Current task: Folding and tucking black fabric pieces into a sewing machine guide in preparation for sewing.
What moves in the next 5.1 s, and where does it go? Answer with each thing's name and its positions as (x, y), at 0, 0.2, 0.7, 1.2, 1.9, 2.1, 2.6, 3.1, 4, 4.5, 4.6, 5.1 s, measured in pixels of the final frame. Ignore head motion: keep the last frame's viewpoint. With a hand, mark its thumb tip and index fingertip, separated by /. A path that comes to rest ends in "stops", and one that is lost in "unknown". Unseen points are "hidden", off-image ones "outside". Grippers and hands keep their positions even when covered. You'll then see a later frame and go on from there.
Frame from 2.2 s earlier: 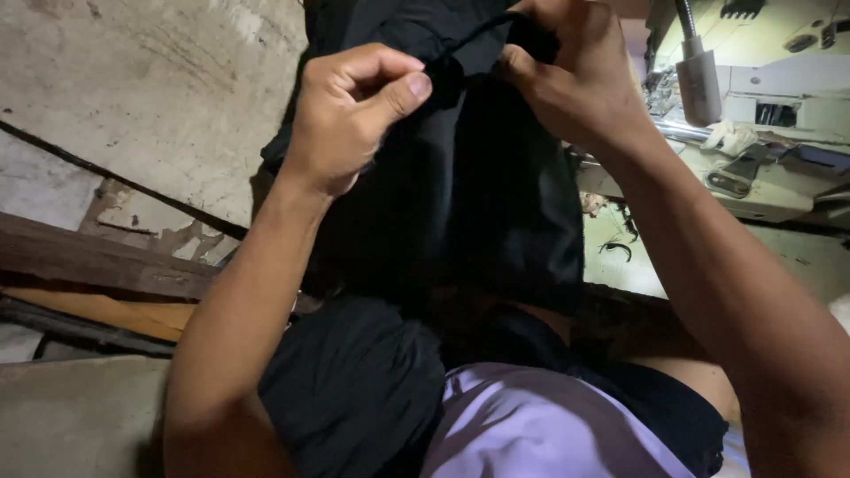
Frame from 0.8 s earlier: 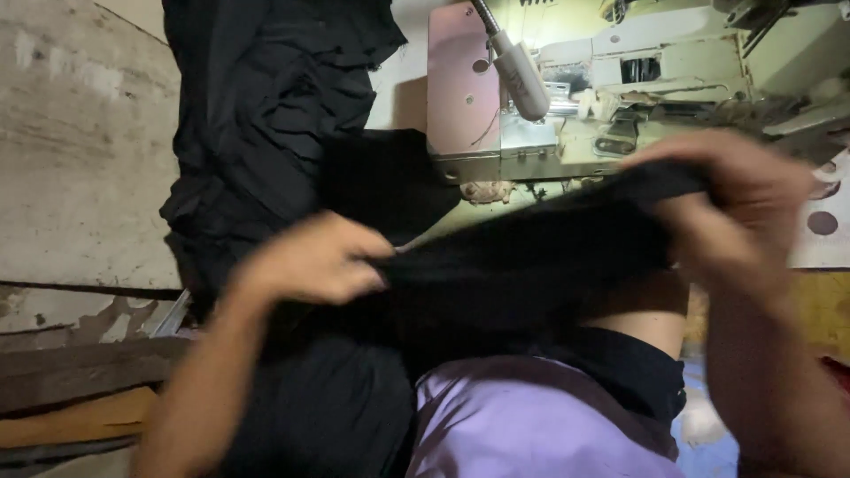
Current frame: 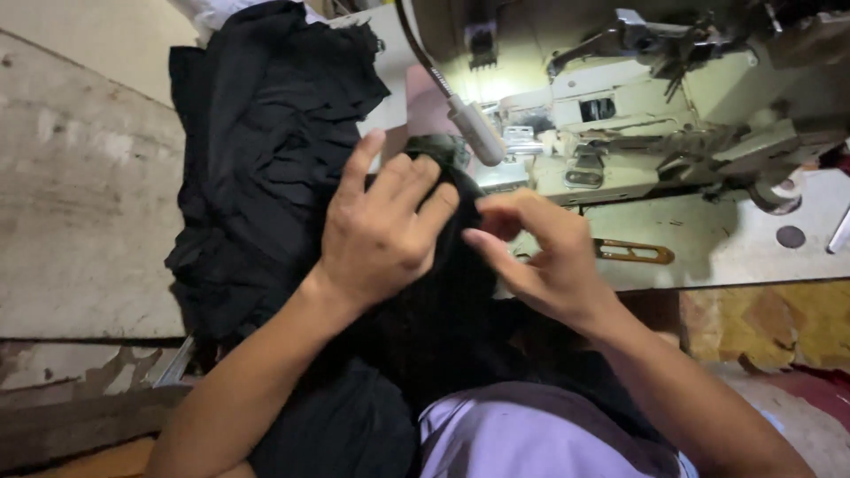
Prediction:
black fabric garment: (452, 266) (442, 283) (479, 273) (459, 266) (458, 273) (459, 280) (454, 281) (454, 258) (441, 244) (439, 250) stops
left hand: (438, 194)/(442, 192) (465, 212)/(469, 207) (473, 225)/(451, 215) (452, 177)/(458, 177) (450, 193)/(455, 191) (441, 226)/(450, 210) (426, 216)/(445, 210) (447, 137)/(441, 152) (459, 117)/(438, 114) (458, 107)/(453, 101) (461, 115)/(451, 116) (466, 103)/(463, 91)
right hand: (470, 235)/(477, 210) (471, 195)/(485, 215) (510, 193)/(510, 189) (534, 196)/(524, 201) (521, 161)/(509, 167) (520, 202)/(516, 175) (508, 225)/(505, 205) (503, 201)/(499, 209) (497, 203)/(518, 238) (493, 203)/(507, 240) (496, 217)/(517, 252) (484, 214)/(512, 248)

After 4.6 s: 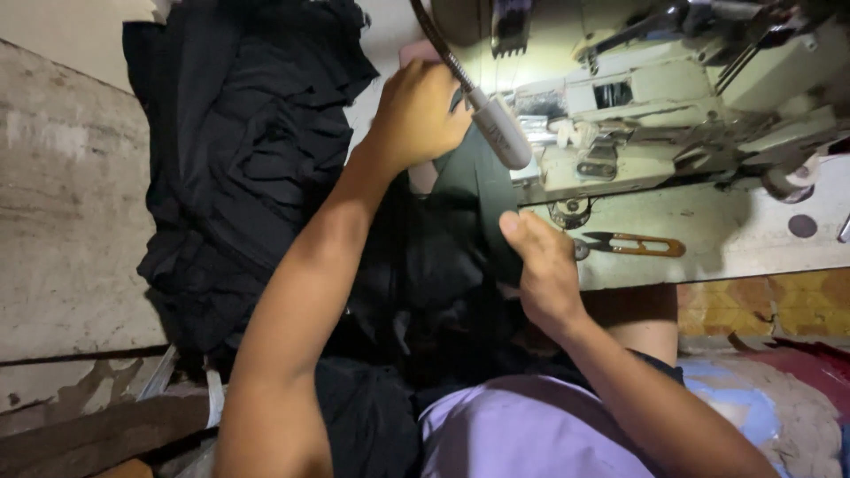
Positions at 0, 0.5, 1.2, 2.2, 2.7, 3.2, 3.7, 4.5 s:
black fabric garment: (438, 252) (437, 253) (443, 246) (416, 224) (362, 263) (374, 225) (407, 240) (440, 281)
left hand: (464, 101)/(452, 102) (468, 87)/(465, 74) (444, 74)/(436, 70) (383, 266)/(389, 261) (317, 251)/(300, 253) (397, 344)/(391, 343) (455, 348)/(458, 343) (472, 204)/(482, 193)
right hand: (508, 216)/(531, 254) (495, 213)/(525, 248) (498, 200)/(527, 236) (497, 224)/(494, 216) (467, 251)/(459, 230) (443, 255)/(440, 271) (507, 214)/(502, 220) (523, 205)/(516, 186)

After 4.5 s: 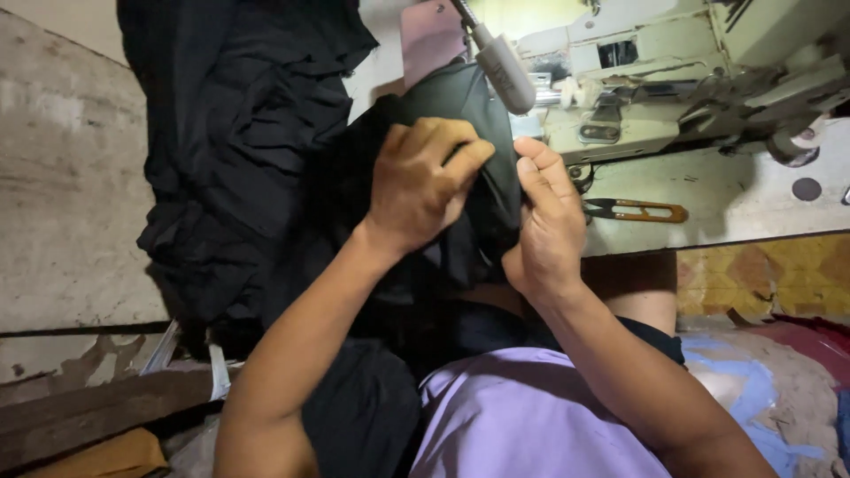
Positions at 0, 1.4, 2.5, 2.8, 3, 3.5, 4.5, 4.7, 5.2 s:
black fabric garment: (445, 246) (438, 231) (447, 232) (446, 240) (446, 240) (451, 240) (469, 199) (468, 200) (464, 206)
left hand: (478, 165)/(487, 153) (453, 149)/(461, 147) (463, 152)/(470, 138) (460, 151)/(476, 130) (462, 147)/(481, 121) (461, 149)/(483, 115) (455, 155)/(479, 120) (453, 151)/(477, 121) (458, 147)/(474, 120)
right hand: (529, 169)/(521, 150) (514, 192)/(498, 175) (514, 196)/(496, 209) (515, 195)/(501, 213) (514, 193)/(500, 210) (516, 192)/(506, 211) (510, 203)/(497, 218) (513, 204)/(499, 220) (515, 194)/(494, 204)

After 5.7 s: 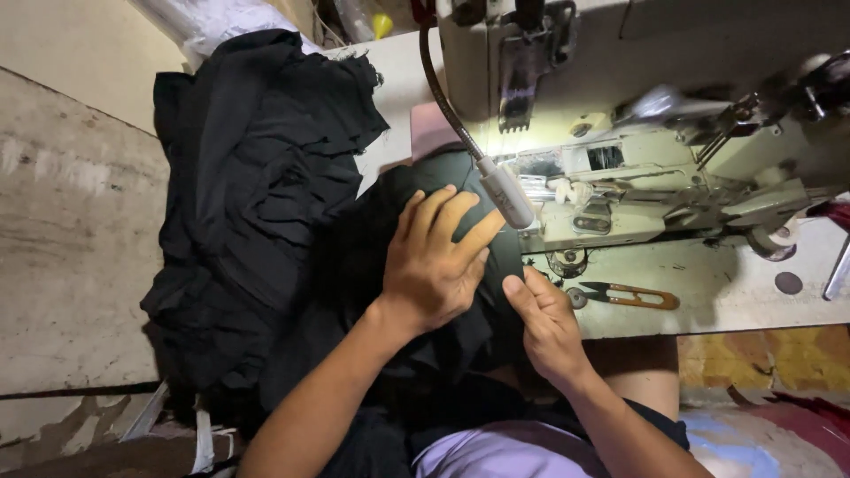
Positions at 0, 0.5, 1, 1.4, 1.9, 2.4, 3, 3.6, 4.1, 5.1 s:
black fabric garment: (471, 305) (447, 280) (447, 281) (388, 283) (403, 290) (432, 290) (424, 276) (449, 289) (440, 291) (451, 291)
left hand: (485, 242)/(503, 214) (460, 202)/(477, 169) (460, 246)/(463, 233) (331, 256)/(330, 263) (446, 420)/(437, 415) (493, 399)/(485, 399) (354, 265)/(355, 226) (451, 225)/(466, 207) (453, 224)/(467, 205) (447, 221)/(465, 199)
right hand: (527, 284)/(508, 291) (509, 256)/(489, 274) (512, 252)/(505, 273) (498, 273)/(486, 272) (469, 315)/(469, 320) (510, 263)/(514, 285) (524, 267)/(513, 272) (525, 258)/(510, 253) (507, 259)/(471, 260) (505, 261)/(498, 285)

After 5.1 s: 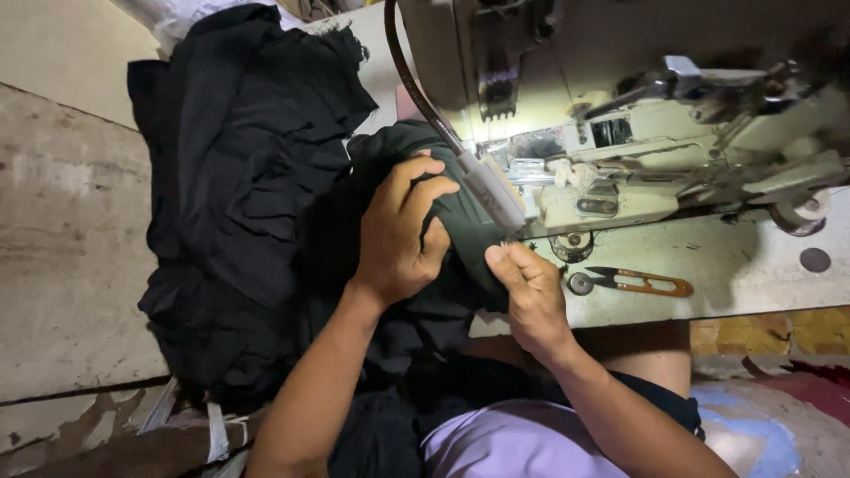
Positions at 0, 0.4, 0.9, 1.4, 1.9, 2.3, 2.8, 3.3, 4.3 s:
black fabric garment: (445, 285) (437, 290) (472, 275) (458, 276) (459, 279) (455, 285) (455, 290) (459, 300) (421, 271)
left hand: (435, 214)/(453, 190) (438, 210)/(455, 184) (466, 229)/(488, 221) (453, 211)/(464, 200) (451, 240)/(464, 240) (444, 245)/(457, 243) (440, 258)/(452, 252) (476, 241)/(487, 215) (416, 155)/(445, 141)
right hand: (503, 249)/(496, 274) (509, 253)/(496, 277) (518, 250)/(502, 270) (508, 274)/(504, 263) (517, 262)/(492, 264) (516, 239)/(500, 244) (507, 255)/(499, 242) (518, 271)/(492, 258) (505, 244)/(488, 247)

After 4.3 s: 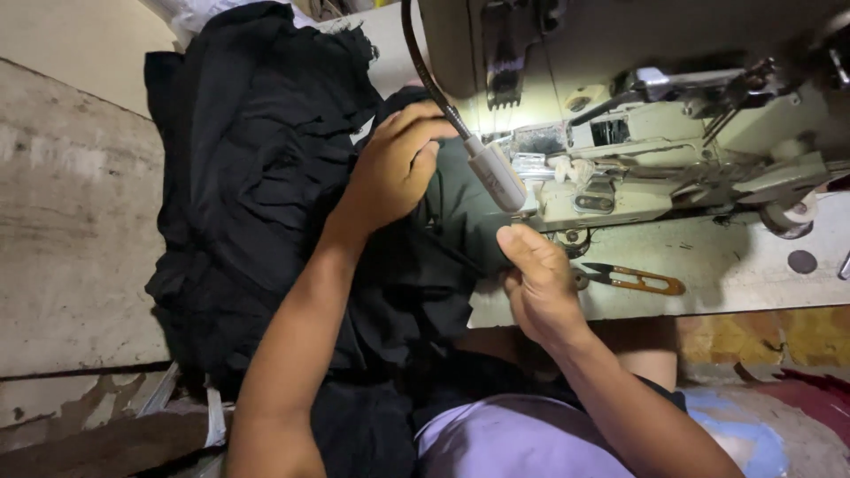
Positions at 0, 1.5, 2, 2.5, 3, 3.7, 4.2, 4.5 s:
black fabric garment: (425, 259) (415, 270) (419, 281) (420, 278) (464, 315) (464, 314) (448, 300) (434, 286)
left hand: (425, 146)/(453, 133) (472, 379)/(442, 386) (484, 412)/(451, 409) (491, 416)/(465, 411) (482, 262)/(499, 220) (483, 245)/(500, 215) (477, 223)/(494, 199) (461, 199)/(481, 178)
right hand: (507, 237)/(490, 239) (503, 253)/(519, 274) (507, 257)/(504, 268) (498, 262)/(496, 268) (510, 262)/(496, 253) (539, 285)/(518, 298) (529, 278)/(512, 302) (527, 260)/(512, 285)

